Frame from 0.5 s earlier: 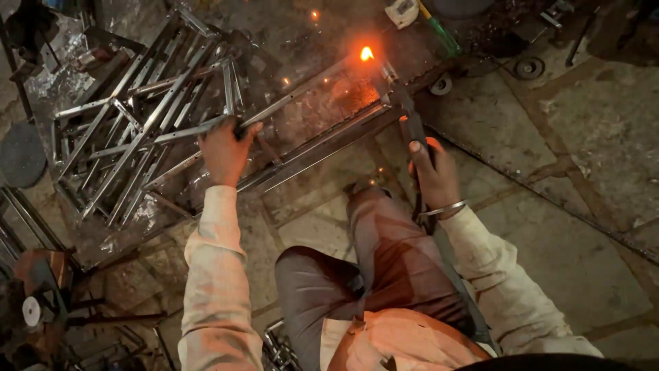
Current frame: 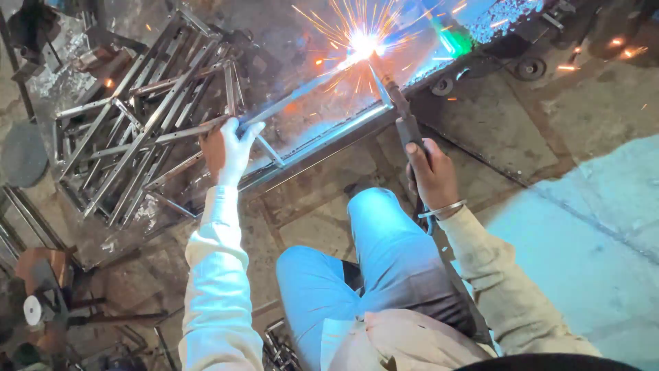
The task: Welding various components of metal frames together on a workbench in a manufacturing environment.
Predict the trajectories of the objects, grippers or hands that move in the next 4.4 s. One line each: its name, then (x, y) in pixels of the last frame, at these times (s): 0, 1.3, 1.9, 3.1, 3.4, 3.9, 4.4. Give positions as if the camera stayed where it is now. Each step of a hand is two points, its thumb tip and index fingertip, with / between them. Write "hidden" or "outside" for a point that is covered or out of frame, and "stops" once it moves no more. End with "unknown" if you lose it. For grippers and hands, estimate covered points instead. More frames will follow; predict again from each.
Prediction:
MIG welding torch: (407, 123) (404, 122) (437, 136) (438, 149) (433, 150) (439, 143) (451, 139)
rectangular steel frame with crossbar: (269, 145) (267, 144) (269, 144) (259, 130) (258, 123) (223, 127) (273, 132)
left hand: (264, 126)/(245, 133) (262, 126)/(247, 132) (264, 126)/(241, 124) (253, 122)/(226, 121) (290, 97)/(266, 89) (142, 74)/(151, 71) (252, 172)/(260, 156)
right hand: (410, 144)/(409, 157) (408, 144)/(409, 157) (443, 153)/(434, 157) (448, 164)/(445, 171) (443, 166)/(441, 171) (450, 161)/(446, 170) (458, 157)/(454, 168)

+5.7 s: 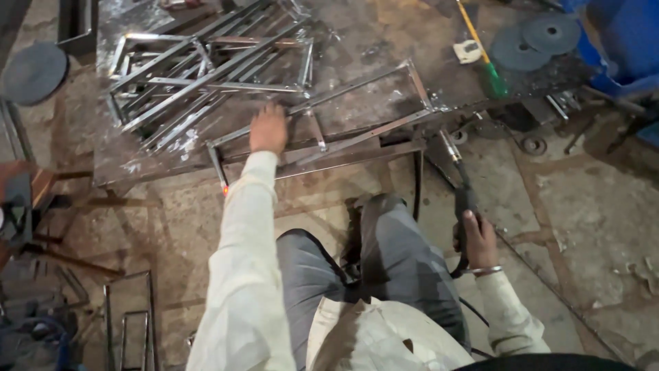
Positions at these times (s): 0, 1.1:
MIG welding torch: (465, 195) (449, 195)
rectangular steel frame with crossbar: (316, 127) (338, 105)
left hand: (285, 119)/(278, 109) (311, 100)/(289, 87)
right hand: (469, 214)/(461, 225) (457, 211)/(448, 213)

